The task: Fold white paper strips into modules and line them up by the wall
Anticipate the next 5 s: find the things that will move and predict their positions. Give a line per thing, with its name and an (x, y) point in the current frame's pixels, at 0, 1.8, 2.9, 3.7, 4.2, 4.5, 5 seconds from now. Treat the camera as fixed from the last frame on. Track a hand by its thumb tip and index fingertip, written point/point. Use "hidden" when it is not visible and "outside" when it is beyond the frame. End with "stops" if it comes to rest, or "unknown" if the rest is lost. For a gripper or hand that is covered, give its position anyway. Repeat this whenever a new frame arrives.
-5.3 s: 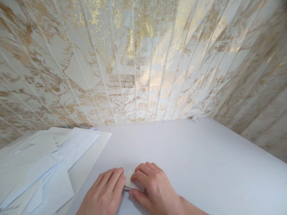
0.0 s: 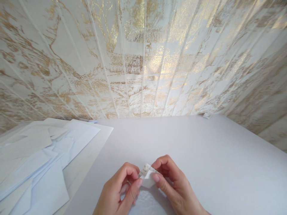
small folded white paper module: (148, 176) (146, 190) (145, 186) (146, 189) (146, 188) (145, 191) (144, 195)
right hand: (154, 173)/(154, 174) (155, 195)/(144, 196) (152, 176)/(154, 180) (152, 173)/(150, 177) (162, 173)/(151, 177) (149, 186)/(148, 181) (156, 187)/(153, 199)

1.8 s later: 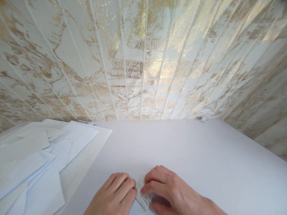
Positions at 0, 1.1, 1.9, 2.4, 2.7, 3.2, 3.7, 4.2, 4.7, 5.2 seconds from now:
small folded white paper module: (143, 194) (142, 190) (143, 194) (144, 192) (142, 195) (142, 200) (145, 197) (145, 187) (144, 189) (140, 187)
right hand: (153, 200)/(141, 200) (150, 180)/(152, 184) (150, 177)/(147, 181) (159, 177)/(149, 181) (147, 190)/(145, 185) (153, 191)/(150, 204) (160, 195)/(151, 199) (154, 185)/(157, 190) (153, 187)/(147, 191) (146, 187)/(147, 194)

